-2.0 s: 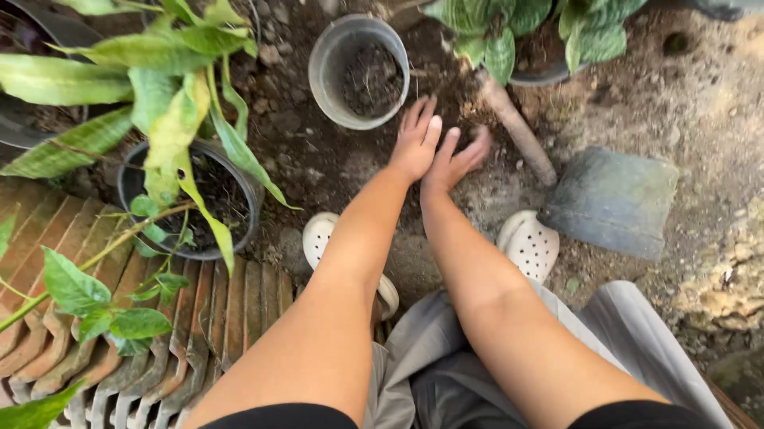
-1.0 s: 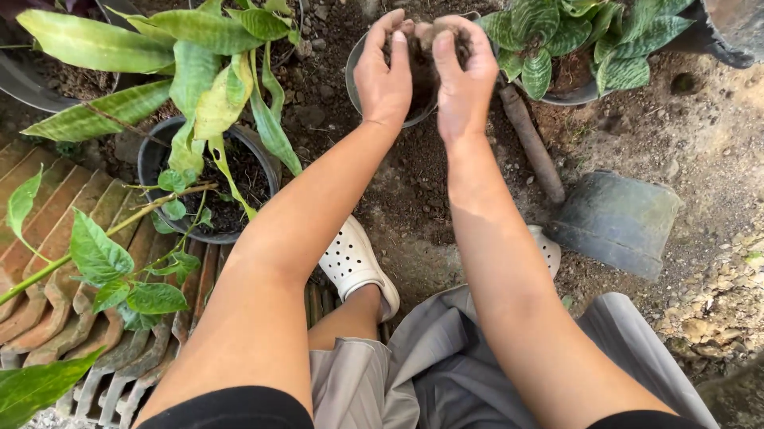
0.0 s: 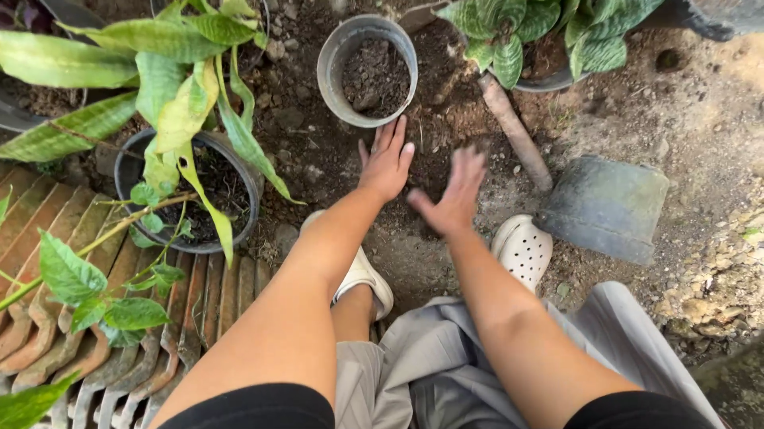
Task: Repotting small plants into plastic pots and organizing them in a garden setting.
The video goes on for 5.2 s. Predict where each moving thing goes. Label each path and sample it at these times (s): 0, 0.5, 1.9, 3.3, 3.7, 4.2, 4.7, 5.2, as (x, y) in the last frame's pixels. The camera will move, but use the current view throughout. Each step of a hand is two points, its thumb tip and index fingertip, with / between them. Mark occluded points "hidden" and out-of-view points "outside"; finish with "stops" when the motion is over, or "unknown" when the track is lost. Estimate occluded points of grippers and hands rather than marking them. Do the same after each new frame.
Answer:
small gray plastic pot: (368, 72) (368, 72) (398, 108) (366, 93) stops
left hand: (414, 146)/(404, 116) (417, 138)/(401, 113) (396, 107)/(394, 87) (451, 136)/(460, 132) (508, 61)/(516, 48) (438, 123)/(433, 95) (404, 172)/(402, 133) (393, 148)/(367, 137)
right hand: (413, 189)/(456, 146) (419, 148)/(449, 105) (423, 103)/(430, 78) (491, 142)/(475, 135) (591, 78)/(555, 56) (429, 114)/(436, 88) (408, 229)/(409, 189) (412, 120)/(426, 76)

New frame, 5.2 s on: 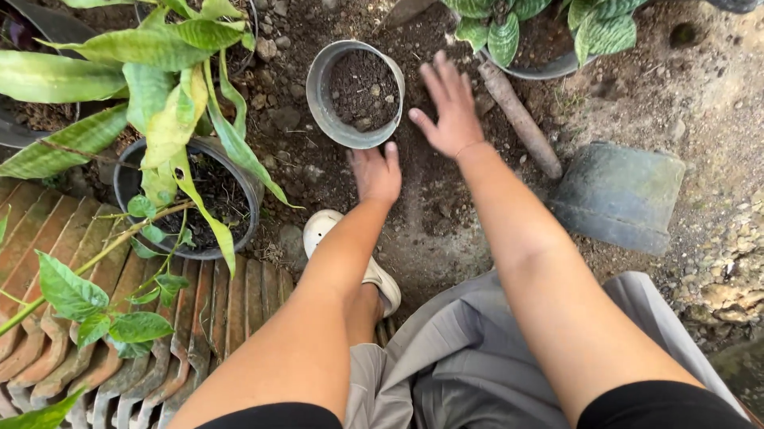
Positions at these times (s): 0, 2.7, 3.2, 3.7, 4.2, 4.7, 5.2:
small snake plant with striped green leaves: (540, 19) (539, 19) (514, 57) (520, 53) (527, 48) (530, 52) (542, 34)
left hand: (394, 147)/(367, 137) outside (440, 18)/outside (452, 73)/(414, 14) (466, 47)/outside (469, 20)/(461, 9) outside
right hand: (410, 118)/(422, 72) (538, 66)/(567, 38) (577, 22)/(585, 5) unknown

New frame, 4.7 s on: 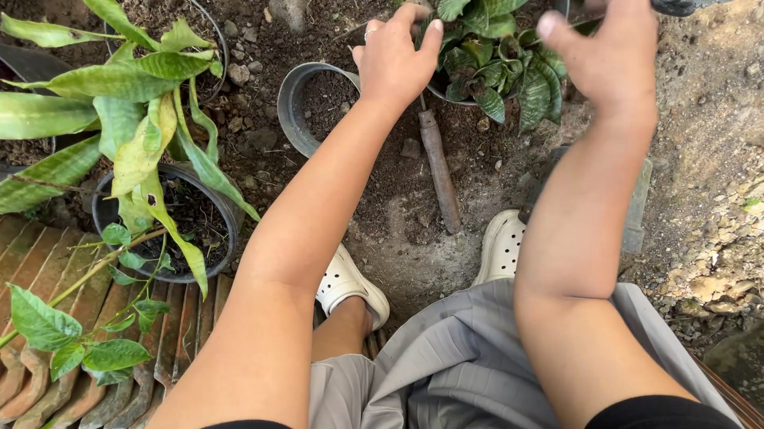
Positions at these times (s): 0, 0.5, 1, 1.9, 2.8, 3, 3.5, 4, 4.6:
small snake plant with striped green leaves: (495, 57) (502, 41) (441, 54) (477, 11) (509, 30) (491, 41) (486, 47) (482, 56) (497, 65)
left hand: (436, 28)/(428, 17) outside/(413, 2) (365, 59)/(367, 44) outside (442, 32)/outside (446, 61)/(433, 23) (429, 47)/(420, 35) (415, 27)/outside (390, 101)/(386, 52)
right hand: (558, 15)/outside (574, 38)/(587, 20) (482, 62)/(513, 37) outside (565, 26)/(527, 27) (545, 37)/(525, 28) (535, 42)/(548, 20) (525, 56)/(536, 19) (370, 164)/(397, 113)

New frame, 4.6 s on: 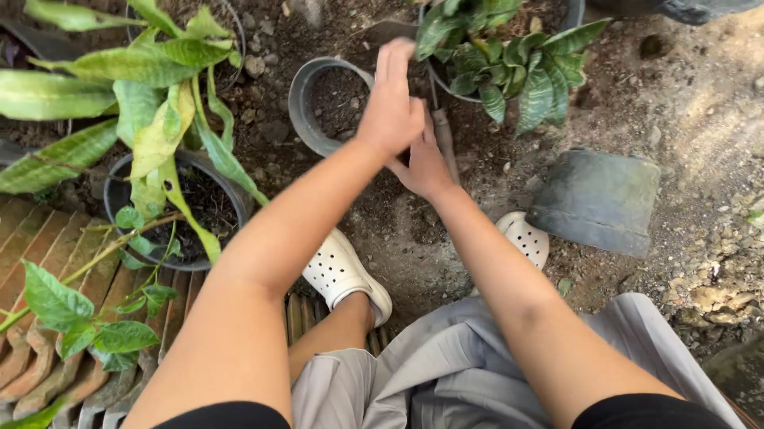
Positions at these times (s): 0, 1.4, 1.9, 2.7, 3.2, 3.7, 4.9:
small gray plastic pot: (332, 106) (445, 18) outside outside outside hidden outside
left hand: (406, 95)/(405, 44) outside outside outside outside outside (431, 62)/(431, 66)
right hand: (383, 159)/(411, 109) outside outside outside outside unknown

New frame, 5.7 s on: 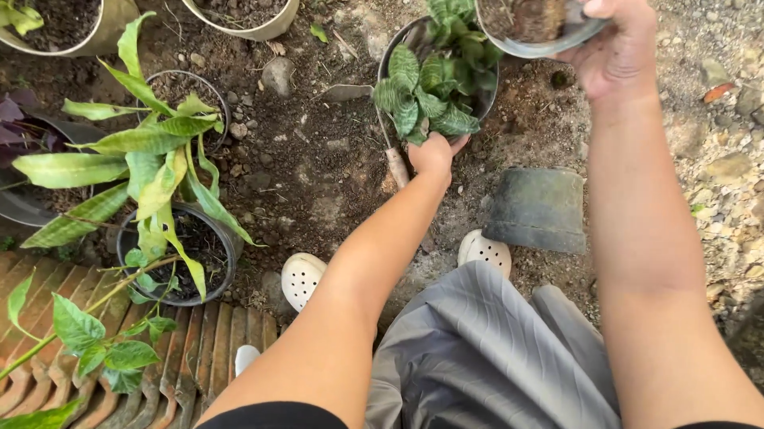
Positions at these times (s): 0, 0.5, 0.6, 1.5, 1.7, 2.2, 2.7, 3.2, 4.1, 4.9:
small gray plastic pot: (540, 17) (529, 28) (513, 23) (494, 27) (493, 20) (481, 22) (547, 6) (526, 20) stops
wide dark gray plastic pot: (439, 81) (413, 58) (416, 59) (416, 61) (420, 57) (417, 54) (410, 66) (420, 67) (425, 86) (425, 86)
small snake plant with striped green leaves: (436, 77) (391, 60) (393, 62) (398, 61) (398, 56) (396, 51) (383, 34) (406, 40) (423, 67) (423, 67)
left hand: (436, 137)/(424, 122) (431, 110)/(416, 92) (432, 111)/(416, 96) (438, 101)/(447, 84) (440, 98)/(448, 81) (425, 94)/(438, 84) (363, 81)/(374, 97) (379, 90)/(389, 113) (383, 107)/(356, 57) (388, 95)/(378, 46)
right hand: (597, 2)/outside (510, 37)/outside (492, 39)/outside (476, 47)/outside (481, 49)/outside (471, 37)/outside outside (430, 110)/(426, 101) (433, 140)/(440, 135) (374, 151)/(379, 115)

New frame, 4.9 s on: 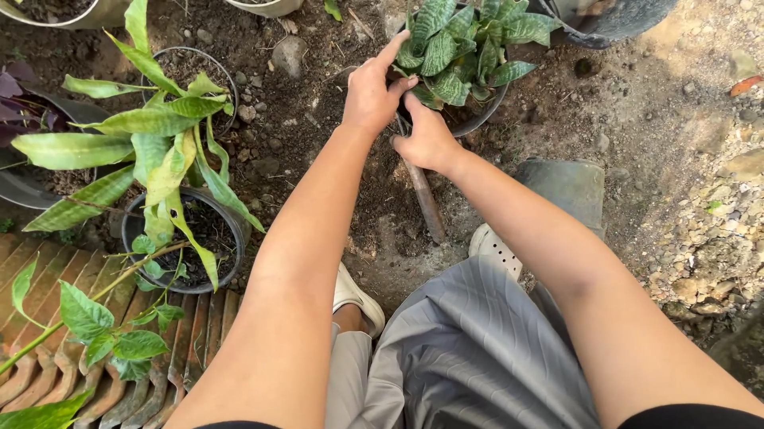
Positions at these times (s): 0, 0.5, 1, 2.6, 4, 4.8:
wooden-handled garden tool: (419, 179) (419, 179) (419, 179) (419, 179) (419, 179) (416, 163)
left hand: (413, 83)/(408, 29) (413, 85)/(392, 35) (425, 103)/(413, 62) (428, 95)/(425, 76) (450, 71)/(441, 26) (425, 171)/(401, 165)
right hand: (396, 142)/(402, 103) (405, 155)/(401, 105) (478, 143)/(493, 107) (469, 34)/(472, 27) (522, 90)/(537, 84) (430, 168)/(424, 137)

